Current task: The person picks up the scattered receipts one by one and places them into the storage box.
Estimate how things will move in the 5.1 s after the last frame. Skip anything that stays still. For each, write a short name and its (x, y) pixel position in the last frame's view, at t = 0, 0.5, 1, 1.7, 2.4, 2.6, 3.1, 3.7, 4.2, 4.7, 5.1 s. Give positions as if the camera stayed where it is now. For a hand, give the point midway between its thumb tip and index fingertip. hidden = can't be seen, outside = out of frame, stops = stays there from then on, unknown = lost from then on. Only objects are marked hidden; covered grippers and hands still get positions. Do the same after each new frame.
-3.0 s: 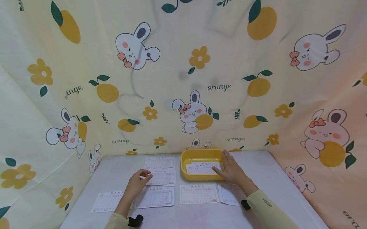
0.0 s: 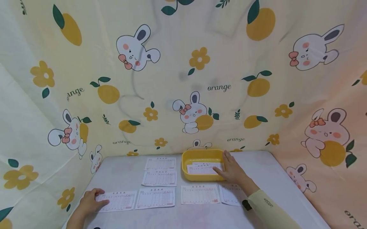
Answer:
white printed paper receipt: (116, 202) (116, 202) (116, 202) (116, 202) (116, 201) (116, 201) (116, 200) (114, 199) (112, 192) (115, 180) (123, 175)
left hand: (110, 197) (110, 198) (109, 196) (108, 197) (109, 198) (109, 198) (108, 195) (101, 193) (97, 186) (99, 178) (109, 175)

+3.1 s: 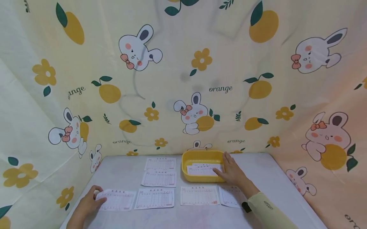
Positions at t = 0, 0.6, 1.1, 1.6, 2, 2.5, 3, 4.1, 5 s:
white printed paper receipt: (115, 200) (114, 199) (112, 192) (114, 180) (122, 175) (134, 173) (145, 171) (166, 165) (181, 163)
left hand: (107, 195) (100, 193) (97, 185) (99, 177) (108, 175) (119, 173) (131, 171) (152, 164) (169, 159)

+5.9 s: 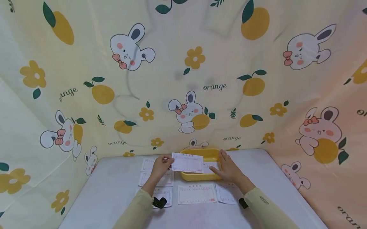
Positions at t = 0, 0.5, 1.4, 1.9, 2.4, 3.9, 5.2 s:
white printed paper receipt: (188, 163) (191, 163) (196, 165) (198, 169) stops
left hand: (176, 159) (182, 158) (186, 160) (183, 161) (172, 164) (146, 171) (146, 175)

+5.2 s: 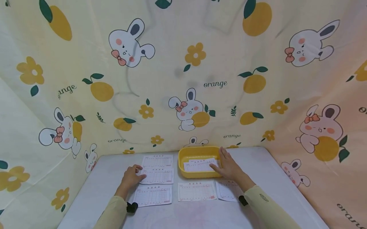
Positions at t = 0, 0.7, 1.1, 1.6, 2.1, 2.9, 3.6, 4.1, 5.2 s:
white printed paper receipt: (157, 176) (157, 176) (157, 176) (157, 175) (156, 174) (151, 167) (149, 160) (156, 157) (175, 158)
left hand: (147, 172) (147, 173) (146, 174) (146, 175) (144, 173) (140, 167) (135, 160) (142, 157) (162, 155)

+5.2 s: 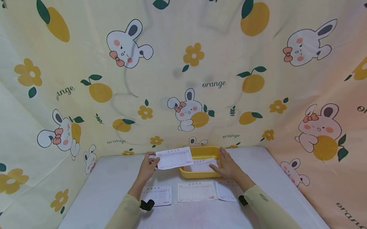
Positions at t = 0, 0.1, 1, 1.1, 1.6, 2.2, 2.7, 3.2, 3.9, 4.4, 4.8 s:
white printed paper receipt: (174, 158) (175, 158) (186, 160) (186, 161) (190, 161) (193, 162) (195, 162) (195, 163) (197, 168) stops
left hand: (161, 156) (163, 156) (175, 156) (176, 155) (181, 155) (184, 157) (185, 158) (185, 157) (170, 159) (157, 160) (151, 162)

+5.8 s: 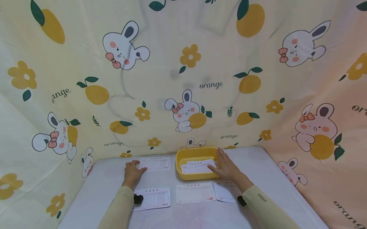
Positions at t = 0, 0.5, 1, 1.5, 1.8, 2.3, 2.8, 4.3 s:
white printed paper receipt: (155, 164) (155, 164) (155, 163) (155, 164) (153, 164) (154, 166) (154, 166) (161, 156)
left hand: (145, 165) (145, 166) (146, 165) (145, 165) (143, 164) (142, 165) (142, 165) (148, 157)

